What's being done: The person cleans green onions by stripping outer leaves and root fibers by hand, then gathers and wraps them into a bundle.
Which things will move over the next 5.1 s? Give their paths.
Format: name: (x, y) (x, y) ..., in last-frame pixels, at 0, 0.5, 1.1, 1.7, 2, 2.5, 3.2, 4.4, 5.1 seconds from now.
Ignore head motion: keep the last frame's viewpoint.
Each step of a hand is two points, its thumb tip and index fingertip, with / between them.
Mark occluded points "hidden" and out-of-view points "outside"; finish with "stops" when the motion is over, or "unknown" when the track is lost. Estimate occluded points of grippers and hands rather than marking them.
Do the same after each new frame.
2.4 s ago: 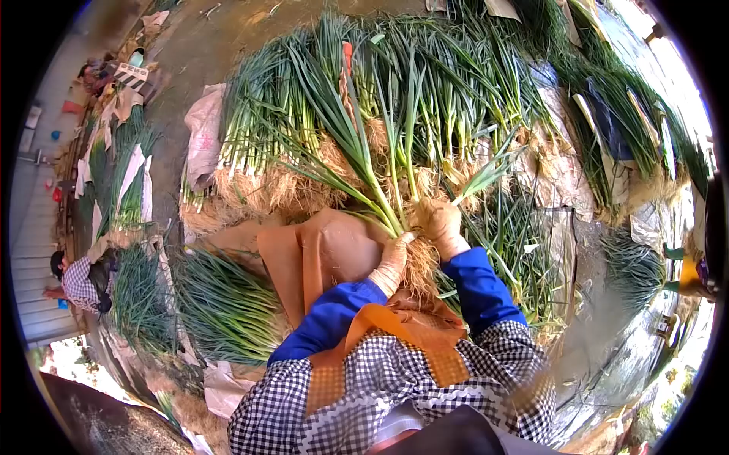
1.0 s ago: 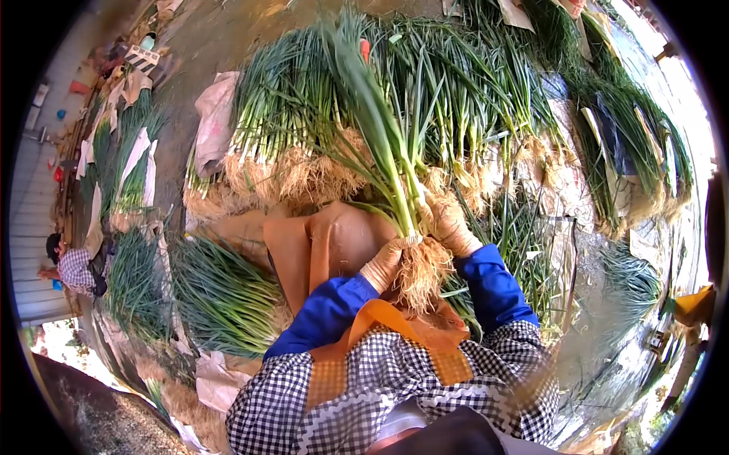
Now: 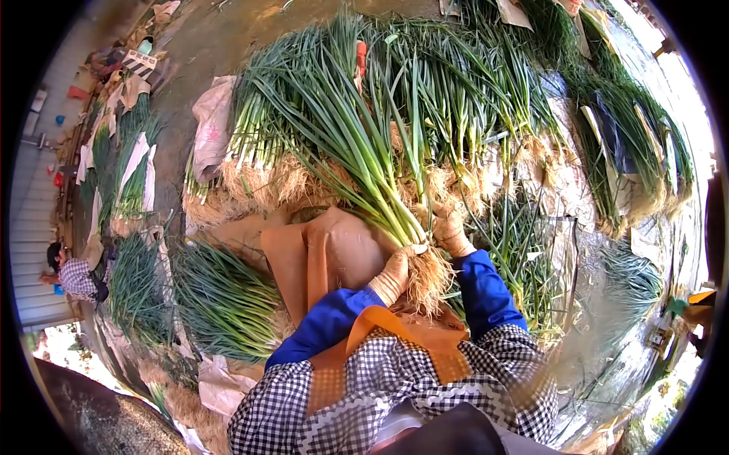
handful of green onions: (378, 193) (379, 193) (376, 198) (379, 193) (368, 194) (357, 191) (390, 197) (374, 198) (375, 199)
left hand: (421, 247)/(427, 242) (414, 242)/(422, 238) (406, 251)/(414, 244) (398, 245)/(421, 234) (386, 249)/(411, 239) (360, 253)/(391, 226) (430, 258)/(437, 248) (410, 253)/(419, 245) (411, 248)/(417, 241)
right hand: (421, 209)/(425, 205) (453, 252)/(452, 259) (415, 241)/(420, 234) (419, 231)/(412, 221) (466, 243)/(469, 239) (472, 137)/(463, 151) (445, 217)/(437, 215) (438, 187)/(424, 194) (447, 212)/(436, 216)

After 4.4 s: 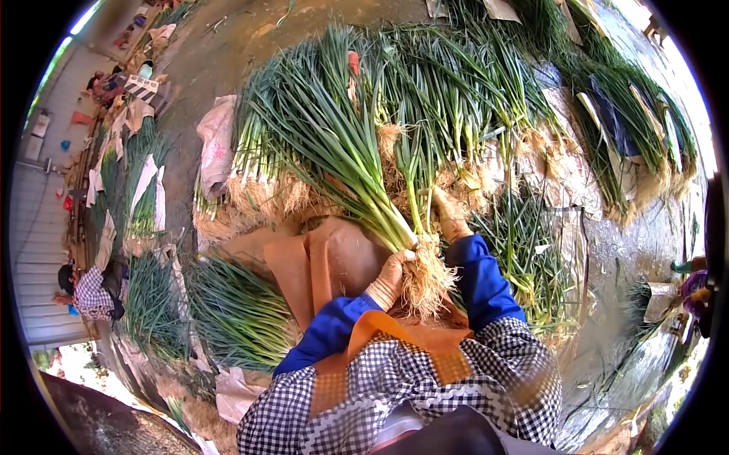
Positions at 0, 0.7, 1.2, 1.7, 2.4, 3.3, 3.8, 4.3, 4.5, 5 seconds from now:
handful of green onions: (374, 202) (375, 204) (378, 203) (386, 202) (374, 200) (382, 204) (378, 196) (370, 199) (355, 202) (236, 196)
left hand: (412, 254)/(421, 246) (414, 249)/(420, 242) (418, 251)/(423, 242) (406, 251)/(428, 244) (394, 249)/(417, 240) (418, 250)/(429, 239) (395, 224)/(409, 221) (407, 235)/(417, 231) (380, 225)/(395, 221) (197, 208)/(209, 183)
right hand: (434, 187)/(422, 195) (446, 210)/(436, 216) (410, 212)/(415, 207) (441, 236)/(439, 236) (432, 232)/(422, 232) (440, 225)/(442, 215) (491, 278)/(486, 276) (432, 273)/(431, 270) (475, 270)/(476, 265) (460, 250)/(459, 273)

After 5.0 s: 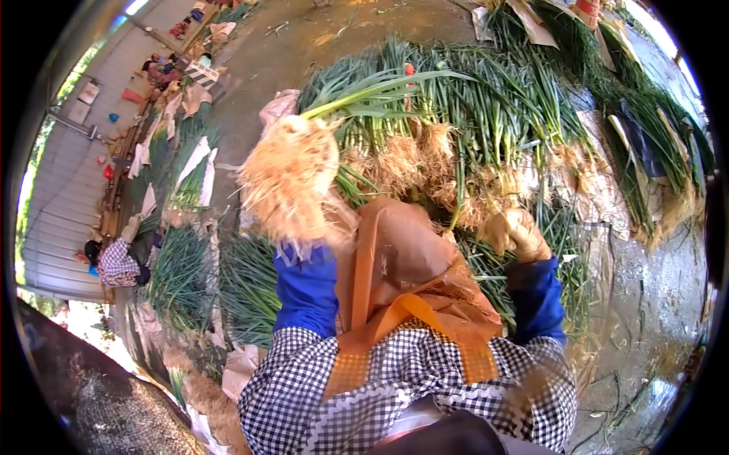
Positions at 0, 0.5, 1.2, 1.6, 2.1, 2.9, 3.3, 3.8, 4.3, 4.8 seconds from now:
handful of green onions: (313, 142) (217, 200) (169, 270) (272, 300) (299, 303) (303, 295) stops
brown and yellow paper sack: (289, 229) (289, 229) (289, 229) (289, 229) (289, 229) (289, 229) (289, 229) (289, 229) (289, 229) (307, 299)
left hand: (287, 131)/(302, 115) (173, 187)/(180, 169) (137, 257)/(138, 243) (302, 302)/(308, 298) (324, 314)/(327, 312) (286, 320)/(278, 320) (265, 367)/(268, 366) (296, 323)/(295, 320) (340, 408)/(341, 407) (332, 380)/(332, 389)
right hand: (499, 215)/(498, 239) (322, 187)/(318, 185) (363, 159)/(365, 160) (437, 151)/(438, 157) (463, 179)/(463, 184) (373, 155)/(377, 160) (295, 230)/(296, 231) (323, 317)/(317, 322) (311, 315)/(305, 321) (324, 210)/(322, 196)

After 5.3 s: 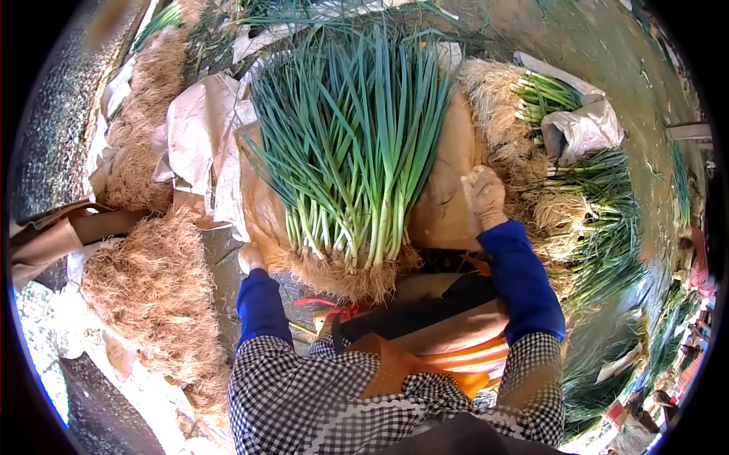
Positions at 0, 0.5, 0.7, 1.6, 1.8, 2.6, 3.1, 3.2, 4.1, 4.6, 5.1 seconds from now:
large bundle of green onions: (350, 171) (346, 178) (333, 191) (358, 153) (349, 147) (349, 169) (261, 346) (229, 408) (148, 449) (149, 387) (157, 372)
brown and yellow paper sack: (362, 193) (355, 200) (335, 216) (357, 179) (347, 180) (360, 201) (270, 400) (244, 453) outside (140, 389) (145, 372)
left hand: (256, 242)/(252, 244) (263, 223)/(269, 221) (277, 225)/(278, 220) (376, 202)/(367, 197) (360, 207)/(357, 205) (351, 185)/(353, 182) (204, 338)/(200, 324) (193, 453)/(186, 440) outside (152, 399)/(152, 398) (148, 381)/(148, 381)
right hand: (466, 180)/(474, 175) (460, 177)/(466, 167) (435, 182)/(438, 171) (364, 224)/(368, 200) (367, 229)/(366, 215) (386, 243)/(388, 227) (333, 370)/(324, 328) (319, 370)/(304, 343) (148, 418)/(150, 411) (168, 381)/(161, 365) (179, 361)/(173, 351)

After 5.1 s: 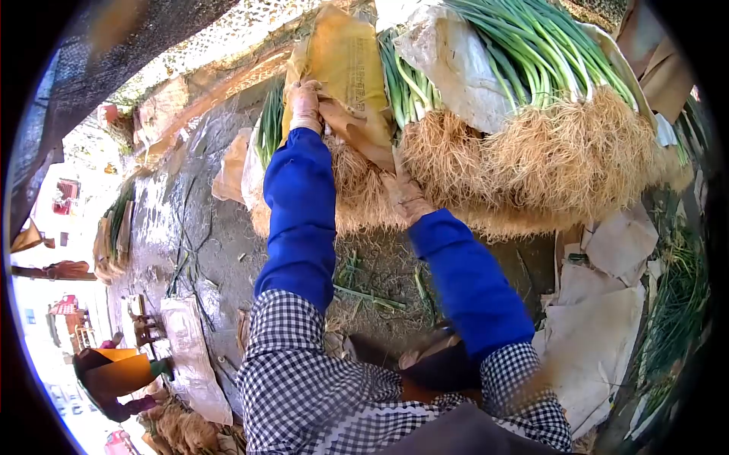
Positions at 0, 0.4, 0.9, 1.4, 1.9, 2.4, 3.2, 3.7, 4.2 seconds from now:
left hand: (318, 82)/(314, 80) (357, 153)/(343, 125) outside outside outside outside outside outside outside
right hand: (385, 187)/(396, 165) (574, 358)/(581, 345) outside outside outside outside outside outside outside

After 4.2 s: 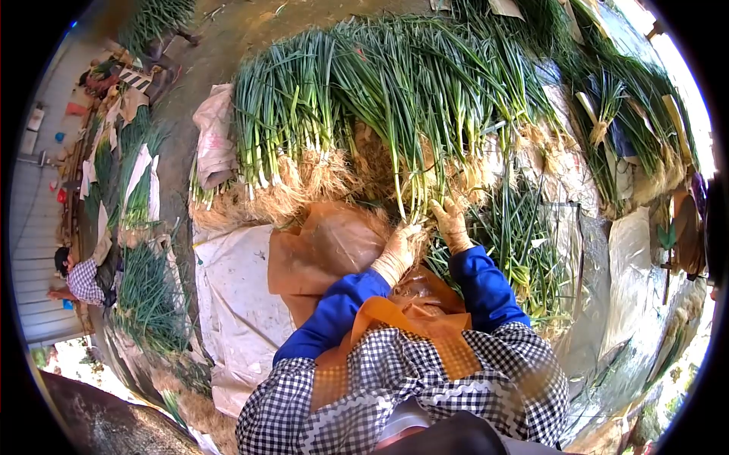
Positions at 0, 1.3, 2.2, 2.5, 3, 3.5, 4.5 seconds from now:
few green onion stalks: (408, 182) (395, 183) (399, 182) (403, 181) (380, 165) (334, 171) (379, 186)
clump of green onions: (419, 127) (419, 127) (419, 127) (419, 127) (409, 129) (402, 130) (396, 134)
left hand: (417, 226)/(422, 215) (406, 219)/(408, 213) (402, 222)/(406, 212) (399, 220)/(408, 220) (386, 220)/(391, 224) (376, 199)/(386, 203) (406, 217)/(413, 215)
right hand: (430, 205)/(435, 198) (492, 229)/(492, 229) (500, 239)/(501, 246) (437, 193)/(434, 201) (402, 165)/(409, 168) (427, 162)/(422, 169) (431, 203)/(419, 199)

